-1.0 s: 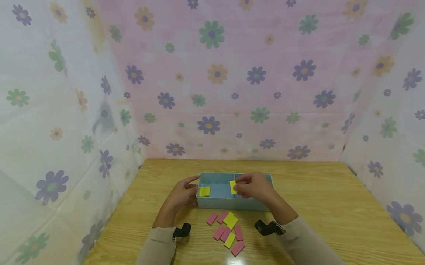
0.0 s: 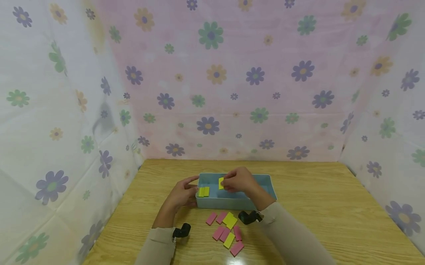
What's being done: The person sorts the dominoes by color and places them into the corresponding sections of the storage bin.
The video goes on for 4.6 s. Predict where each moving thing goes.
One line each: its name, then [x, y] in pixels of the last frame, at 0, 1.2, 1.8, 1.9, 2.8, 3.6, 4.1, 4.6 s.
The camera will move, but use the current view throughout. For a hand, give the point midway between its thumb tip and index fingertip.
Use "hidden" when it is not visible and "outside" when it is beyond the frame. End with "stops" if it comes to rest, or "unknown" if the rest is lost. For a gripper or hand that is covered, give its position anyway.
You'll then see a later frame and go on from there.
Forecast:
yellow domino: [221, 183] [214, 183] [215, 184] [215, 185] [213, 191] stops
right hand: [226, 182] [218, 184] [218, 185] [218, 185] [218, 184] [215, 177] stops

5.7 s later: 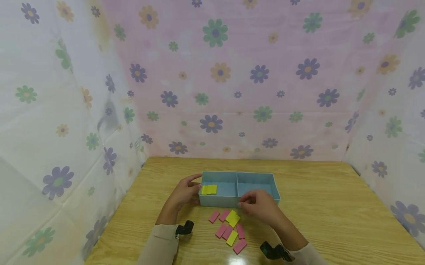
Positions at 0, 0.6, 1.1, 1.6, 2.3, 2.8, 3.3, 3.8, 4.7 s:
yellow domino: [234, 220] [234, 220] [238, 219] [243, 219] [241, 219] [241, 218] [240, 218] [240, 219] [238, 211]
right hand: [243, 205] [240, 221] [245, 220] [250, 219] [246, 219] [243, 222] [243, 222] [243, 222] [242, 215]

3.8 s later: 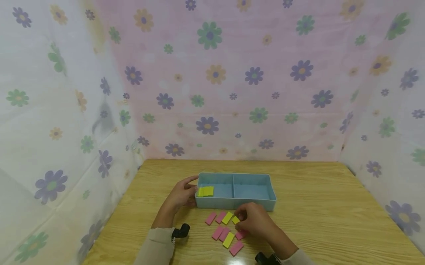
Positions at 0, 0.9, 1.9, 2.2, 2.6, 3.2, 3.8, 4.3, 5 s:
yellow domino: [236, 220] [234, 213] [226, 191] [223, 187] [219, 184] [218, 185] [218, 186] [218, 192] [216, 192]
right hand: [239, 224] [238, 216] [229, 189] [227, 186] [223, 184] [222, 184] [222, 186] [221, 185] [216, 176]

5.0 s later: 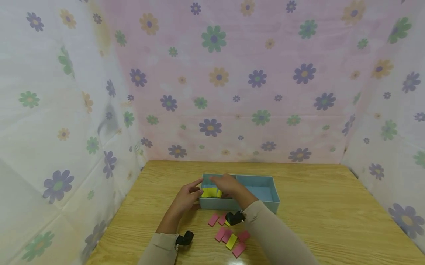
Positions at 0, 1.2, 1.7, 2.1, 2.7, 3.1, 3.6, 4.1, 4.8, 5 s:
yellow domino: [228, 222] [228, 222] [228, 222] [228, 222] [230, 219] [232, 220] [234, 220] [234, 222] [237, 220] [239, 221]
right hand: [219, 177] [217, 182] [228, 195] [236, 206] [235, 220] [237, 219] [241, 218] [240, 222] stops

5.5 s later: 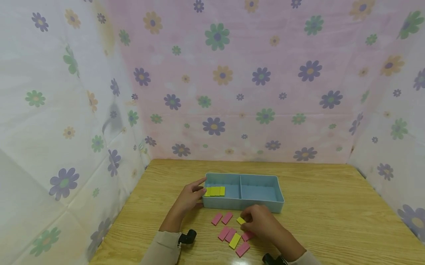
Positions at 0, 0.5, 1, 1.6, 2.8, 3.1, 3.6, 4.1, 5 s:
yellow domino: [241, 221] [241, 220] [241, 221] [241, 221] [239, 213] [238, 208] [237, 199] [233, 191] [231, 185]
right hand: [245, 225] [245, 224] [245, 225] [244, 222] [241, 211] [240, 207] [239, 197] [237, 189] [234, 183]

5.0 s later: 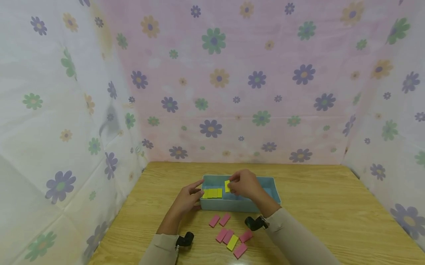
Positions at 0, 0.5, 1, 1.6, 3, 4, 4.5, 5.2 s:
yellow domino: [228, 186] [226, 185] [227, 187] [228, 195] [224, 193] stops
yellow domino: [232, 242] [232, 242] [232, 242] [232, 242] [232, 242] [232, 242] [231, 241] [237, 230]
right hand: [231, 184] [230, 184] [231, 184] [226, 183] [226, 187] [243, 222] [239, 235] [244, 226]

